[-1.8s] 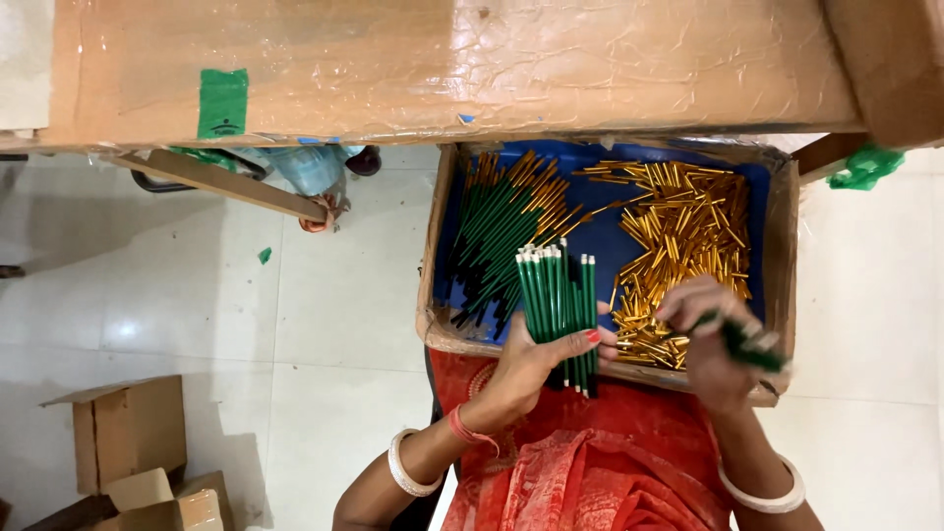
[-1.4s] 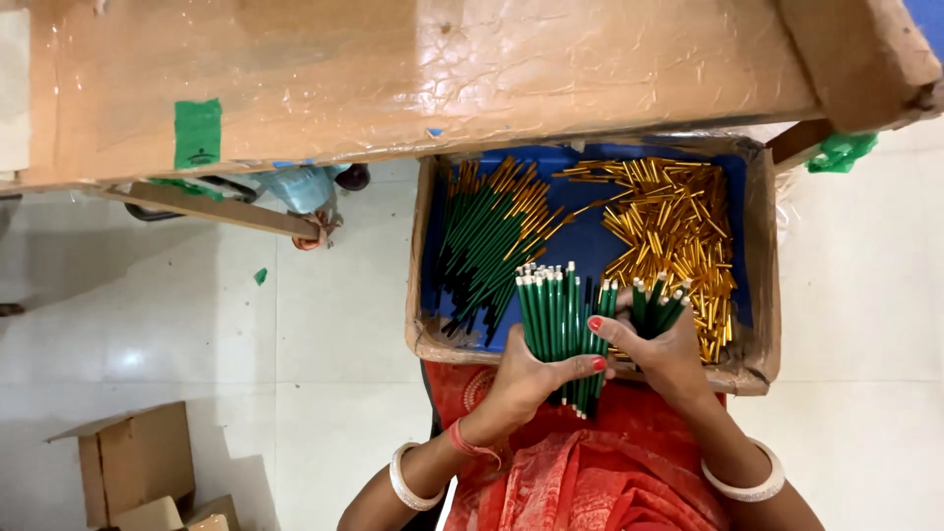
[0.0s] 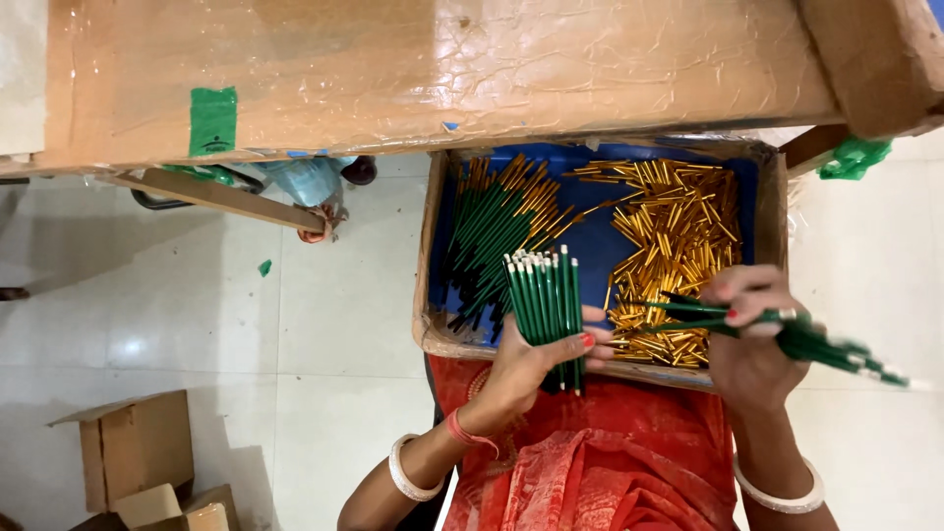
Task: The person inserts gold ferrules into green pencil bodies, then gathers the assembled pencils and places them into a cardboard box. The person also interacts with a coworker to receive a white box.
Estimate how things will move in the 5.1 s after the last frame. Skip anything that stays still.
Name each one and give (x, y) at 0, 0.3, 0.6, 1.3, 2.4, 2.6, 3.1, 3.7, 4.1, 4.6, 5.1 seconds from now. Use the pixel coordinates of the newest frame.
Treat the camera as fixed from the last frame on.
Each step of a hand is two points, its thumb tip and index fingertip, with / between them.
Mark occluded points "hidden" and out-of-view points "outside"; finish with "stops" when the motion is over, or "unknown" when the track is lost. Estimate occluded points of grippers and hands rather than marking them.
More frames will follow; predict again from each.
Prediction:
bundle of green pencil bodies: (549, 313) (573, 325) (545, 307) (553, 313) (597, 330) (563, 328) (544, 316) (588, 387) (573, 353) (611, 346) (610, 350)
left hand: (590, 333)/(597, 312) (610, 361)/(613, 326) (584, 320)/(588, 313) (589, 330)/(605, 317) (605, 351)/(615, 334) (598, 349)/(607, 347) (583, 325)/(594, 311) (607, 422)/(631, 411) (600, 387)/(605, 366) (614, 393)/(618, 376) (609, 388)/(622, 373)
right hand: (772, 323)/(728, 328) (607, 328)/(611, 303) (664, 300)/(658, 308) (736, 355)/(721, 356) (609, 320)/(609, 326) (655, 295)/(647, 303) (616, 383)/(596, 362) (779, 333)/(745, 331) (648, 332)/(640, 313) (597, 352)/(606, 338) (593, 355)/(600, 346)

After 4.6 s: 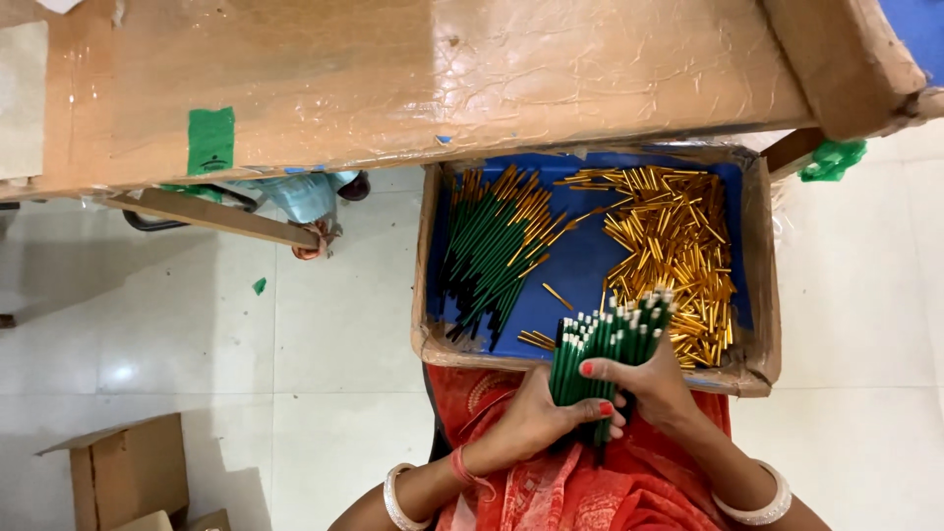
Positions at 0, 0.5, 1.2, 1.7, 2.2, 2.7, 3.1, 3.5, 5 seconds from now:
bundle of green pencil bodies: (605, 354) (603, 358) (666, 365) (686, 384) (615, 338) (611, 346) (621, 346) (626, 352) (630, 308)
left hand: (609, 401)/(612, 384) (604, 396)/(617, 381) (556, 343)/(569, 360) (565, 343)/(584, 338) (593, 375)/(609, 390) (606, 387)/(614, 403) (598, 381)/(620, 403) (592, 386)/(627, 408) (565, 352)/(581, 352)
right hand: (591, 360)/(600, 346) (587, 363)/(594, 354) (647, 357)/(639, 353) (630, 413)/(643, 399) (585, 365)/(599, 356) (582, 369)/(588, 354) (593, 360)/(594, 352) (607, 361)/(598, 345) (579, 338)/(584, 306)

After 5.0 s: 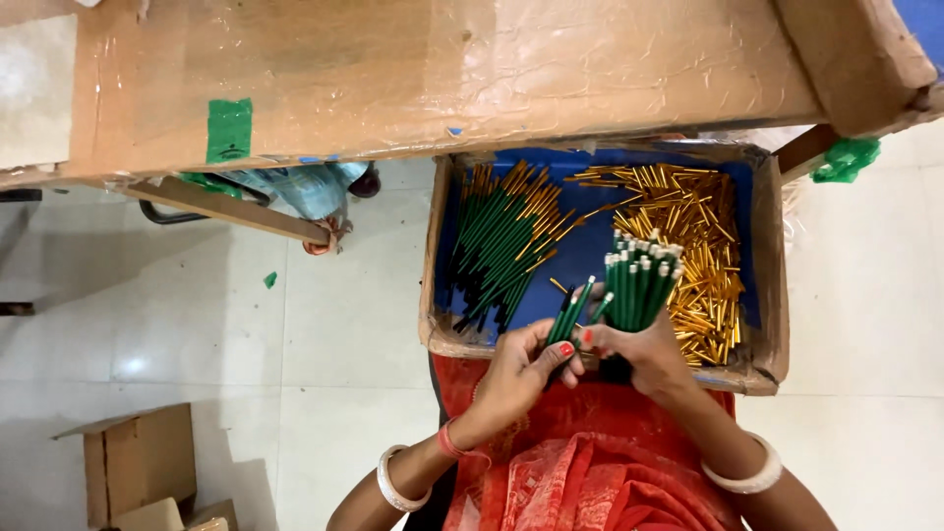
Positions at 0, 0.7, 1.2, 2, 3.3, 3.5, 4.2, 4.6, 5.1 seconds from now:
bundle of green pencil bodies: (634, 299) (668, 284) (599, 312) outside outside outside outside outside outside
left hand: (570, 342)/(585, 343) (517, 288)/(556, 300) (534, 279)/(562, 272) (551, 242)/(564, 210) (581, 18)/outside (568, 20)/outside (573, 22)/outside (531, 24)/outside outside
right hand: (584, 329)/(589, 298) (621, 304)/(622, 288) (556, 300)/(551, 284) (526, 39)/(528, 5) outside outside outside outside outside

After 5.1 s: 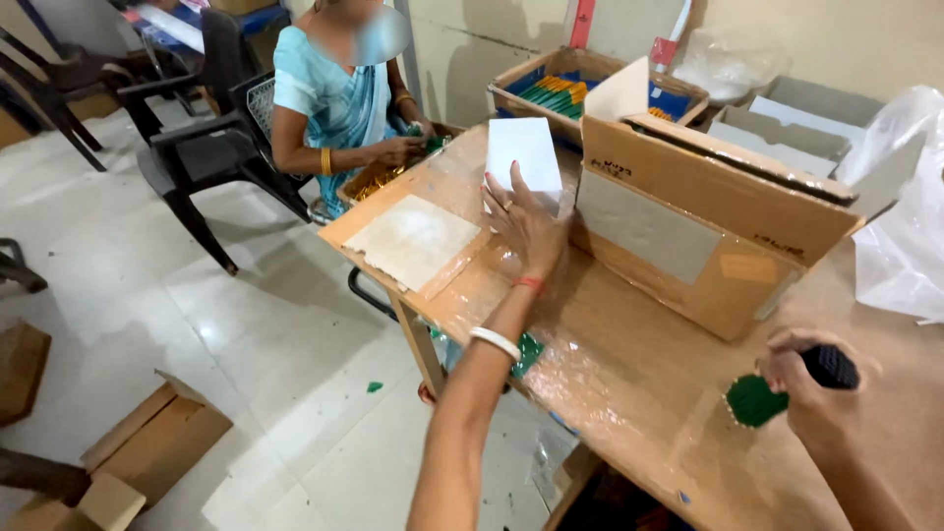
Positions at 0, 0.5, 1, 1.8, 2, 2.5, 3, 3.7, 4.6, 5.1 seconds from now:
bundle of green pencil bodies: (789, 383) (730, 328) (550, 154) (544, 172) (545, 161) (544, 170) (543, 156) (494, 127) (539, 79) (555, 156)
white box: (524, 165) (527, 160) (461, 153) (472, 148) (474, 148) (471, 149) (470, 150) (523, 198) (515, 157) (466, 145)
left hand: (574, 204)/(510, 162) (538, 181)/(477, 182) (467, 201)/(448, 222) (475, 198)/(452, 217) (475, 199)/(453, 217) (475, 199)/(452, 218) (477, 195)/(448, 218) (580, 218)/(508, 189) (552, 186)/(494, 184) (476, 196)/(459, 212)
right hand: (781, 359)/(773, 360) (726, 306)/(724, 305) (538, 118)/(537, 119) (534, 136)/(532, 135) (538, 127)/(534, 125) (532, 135)/(530, 137) (538, 119)/(534, 121) (500, 66)/(509, 62) (527, 42)/(545, 26) (552, 121)/(550, 124)

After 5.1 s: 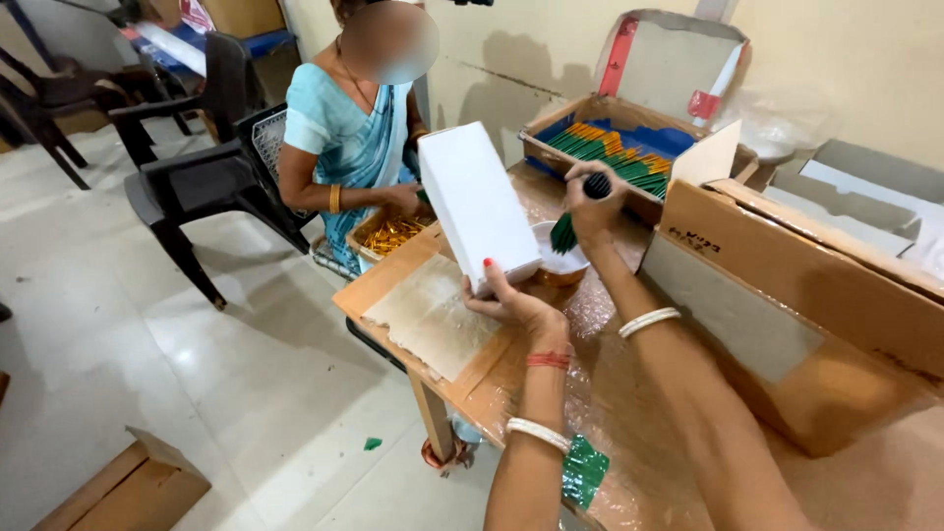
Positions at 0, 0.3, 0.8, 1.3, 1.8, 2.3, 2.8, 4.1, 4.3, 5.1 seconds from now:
bundle of green pencil bodies: (578, 214) (577, 222) (573, 223) (583, 206) (480, 207) (466, 330) outside outside outside outside
white box: (478, 208) (485, 207) (488, 210) (495, 208) (564, 239) (540, 249) (637, 299) hidden hidden hidden
left hand: (488, 262)/(467, 273) (489, 266)/(470, 275) (489, 266)/(468, 277) (497, 261)/(469, 272) (600, 274)/(542, 232) (617, 280)/(589, 236) outside outside outside outside
right hand: (575, 175)/(574, 179) (571, 183)/(568, 184) (567, 184)/(563, 185) (582, 161)/(577, 168) (476, 156)/(473, 153) (443, 289)/(443, 284) outside outside outside outside

